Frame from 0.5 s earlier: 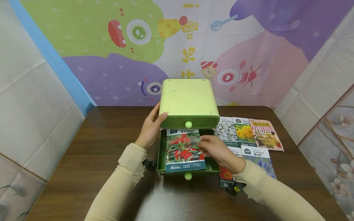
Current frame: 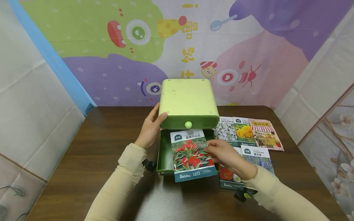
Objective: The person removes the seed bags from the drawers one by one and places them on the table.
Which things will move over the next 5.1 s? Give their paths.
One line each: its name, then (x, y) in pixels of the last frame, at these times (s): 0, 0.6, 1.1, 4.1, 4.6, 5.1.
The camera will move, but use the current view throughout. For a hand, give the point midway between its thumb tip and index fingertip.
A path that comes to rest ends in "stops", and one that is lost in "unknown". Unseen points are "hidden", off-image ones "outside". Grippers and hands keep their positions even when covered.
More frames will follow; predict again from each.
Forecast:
red balsam flower seed bag: (192, 155) (203, 159) (219, 151) hidden hidden (281, 166)
right hand: (204, 148) (211, 149) (227, 143) unknown

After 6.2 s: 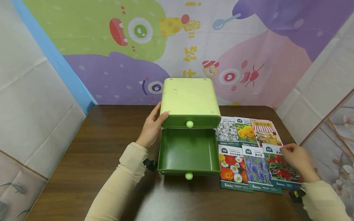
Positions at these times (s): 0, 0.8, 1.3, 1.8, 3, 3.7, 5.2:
green drawer with round knob: (189, 155) (189, 155) (189, 155) (189, 155) (189, 156) (190, 152) (189, 139)
right hand: (277, 147) (232, 144) (212, 157) (195, 176) (186, 180) (186, 173) (185, 146)

